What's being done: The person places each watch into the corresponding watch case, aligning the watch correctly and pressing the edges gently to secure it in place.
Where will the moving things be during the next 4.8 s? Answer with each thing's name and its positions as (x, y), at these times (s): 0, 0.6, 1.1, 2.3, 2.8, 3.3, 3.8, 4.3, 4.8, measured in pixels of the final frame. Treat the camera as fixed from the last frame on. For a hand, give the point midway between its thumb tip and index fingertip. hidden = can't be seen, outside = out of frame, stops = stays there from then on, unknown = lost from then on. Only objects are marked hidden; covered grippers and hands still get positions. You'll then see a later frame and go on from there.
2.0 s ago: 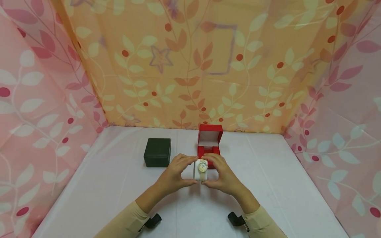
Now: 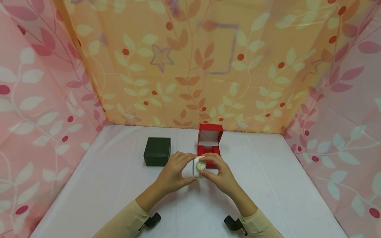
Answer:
gold watch on white cushion: (200, 167) (199, 167) (199, 167) (197, 165) (200, 165) (208, 155) (211, 149) stops
left hand: (196, 169) (196, 169) (195, 168) (193, 166) (196, 167) (204, 157) (206, 149) stops
right hand: (199, 167) (198, 169) (197, 169) (201, 166) (204, 166) (212, 156) (215, 150) stops

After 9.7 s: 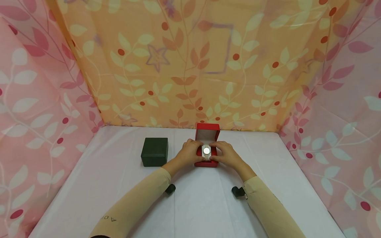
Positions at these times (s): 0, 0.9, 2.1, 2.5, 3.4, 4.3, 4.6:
left hand: (203, 153) (204, 152) (197, 147) (194, 141) (196, 129) stops
right hand: (209, 152) (209, 152) (221, 147) (223, 142) (219, 131) stops

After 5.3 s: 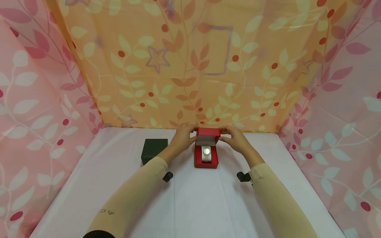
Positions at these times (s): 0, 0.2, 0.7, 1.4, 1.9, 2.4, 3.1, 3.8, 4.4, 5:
left hand: (198, 134) (198, 134) (198, 135) (197, 137) (198, 140) (199, 142) (199, 144) (199, 147) stops
right hand: (218, 134) (218, 135) (219, 136) (219, 139) (219, 142) (219, 143) (219, 145) (218, 147) stops

